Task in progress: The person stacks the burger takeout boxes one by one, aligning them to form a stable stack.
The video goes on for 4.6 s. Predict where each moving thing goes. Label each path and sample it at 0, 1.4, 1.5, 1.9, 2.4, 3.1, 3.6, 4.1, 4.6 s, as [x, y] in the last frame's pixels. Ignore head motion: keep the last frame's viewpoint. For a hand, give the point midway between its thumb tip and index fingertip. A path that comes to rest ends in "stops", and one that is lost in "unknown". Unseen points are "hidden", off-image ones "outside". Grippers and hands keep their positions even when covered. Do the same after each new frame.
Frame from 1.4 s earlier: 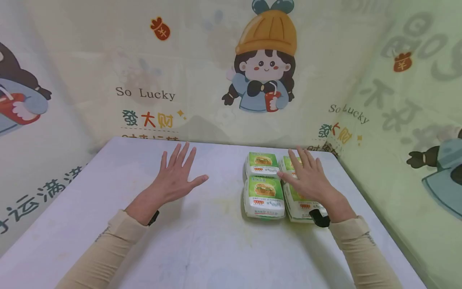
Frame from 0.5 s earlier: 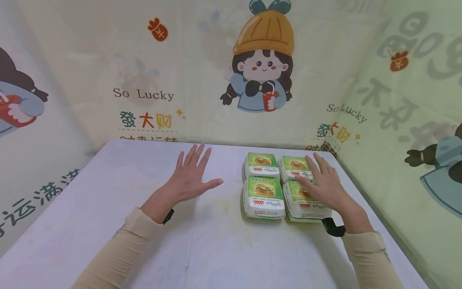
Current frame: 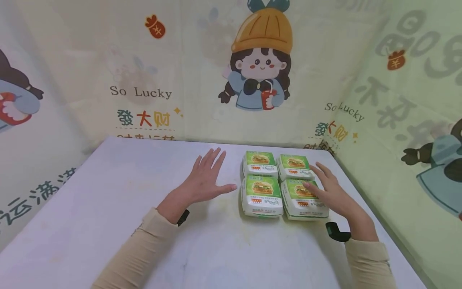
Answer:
green and white burger box: [262, 196] [262, 196] [262, 196] [258, 197] [258, 199] [255, 199] [254, 198] [241, 186] [219, 176]
left hand: [229, 169] [255, 192] [255, 192] [252, 193] [251, 198] [248, 200] [247, 197] [232, 186] [210, 176]
right hand: [309, 175] [307, 197] stops

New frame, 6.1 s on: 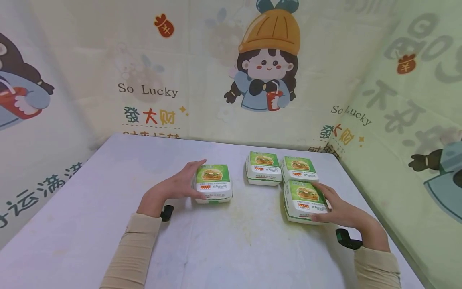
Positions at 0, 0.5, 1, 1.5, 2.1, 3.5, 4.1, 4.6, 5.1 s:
green and white burger box: [213, 183] [213, 183] [214, 184] [214, 185] [213, 186] [210, 189] [213, 196] stops
green and white burger box: [306, 201] [306, 202] [304, 200] [300, 197] [280, 186] [234, 175] [222, 173] [218, 170] [217, 170]
right hand: [314, 200] [313, 200] [313, 199] [309, 195] [289, 185] [242, 175] [235, 176] [229, 175] [228, 174]

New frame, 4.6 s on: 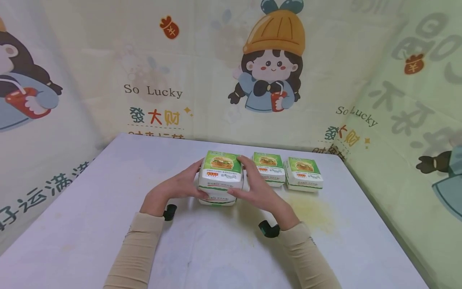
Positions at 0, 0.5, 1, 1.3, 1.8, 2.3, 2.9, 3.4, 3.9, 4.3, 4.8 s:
green and white burger box: [304, 174] [304, 174] [304, 174] [304, 174] [304, 174] [304, 174] [301, 175] [302, 178] [303, 181] [303, 183] [304, 185]
left hand: [211, 179] [209, 177] [204, 171] [207, 165] stops
right hand: [232, 175] [231, 174] [234, 174] [246, 167] [290, 161] [304, 168] [302, 177] [305, 179] [307, 181] [308, 185] [308, 185]

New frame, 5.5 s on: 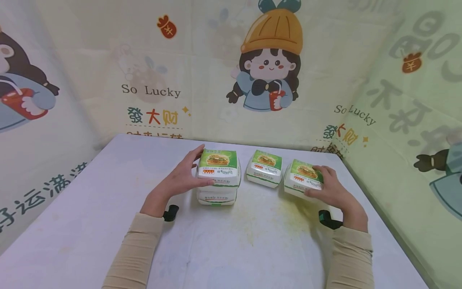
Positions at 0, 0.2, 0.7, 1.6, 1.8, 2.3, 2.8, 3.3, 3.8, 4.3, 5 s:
green and white burger box: [303, 179] [303, 177] [303, 170] [287, 159] [285, 159] [281, 158] [279, 158] [272, 158] [259, 157] [243, 151] [228, 149]
right hand: [310, 180] [311, 177] [311, 171] [293, 163] [291, 163] [287, 163] [286, 163] [278, 162] [264, 160] [249, 153] [233, 151]

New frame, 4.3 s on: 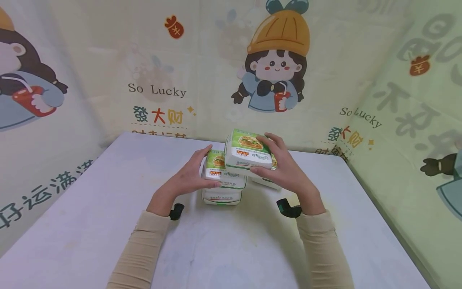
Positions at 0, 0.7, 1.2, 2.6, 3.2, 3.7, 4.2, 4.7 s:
green and white burger box: [222, 171] [224, 177] stops
green and white burger box: [248, 152] [234, 149] [230, 152] stops
green and white burger box: [266, 182] [266, 182] [266, 182] [266, 182] [266, 182] [270, 173] stops
left hand: [215, 164] [218, 164] [216, 164] [213, 154] [214, 151] stops
right hand: [254, 154] [239, 151] [235, 153] [273, 160] [271, 169] [272, 177] stops

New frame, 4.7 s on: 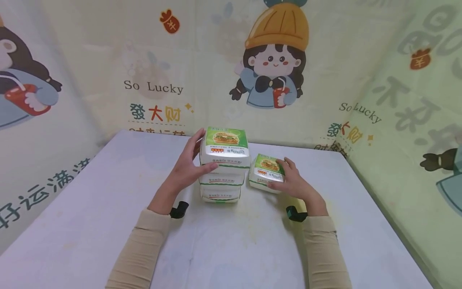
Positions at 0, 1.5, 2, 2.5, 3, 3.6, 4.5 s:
green and white burger box: [266, 173] [266, 174] [266, 174] [267, 173] [268, 169] [271, 165] [273, 157]
right hand: [273, 173] [274, 174] [274, 174] [274, 173] [276, 169] [278, 163] [281, 156]

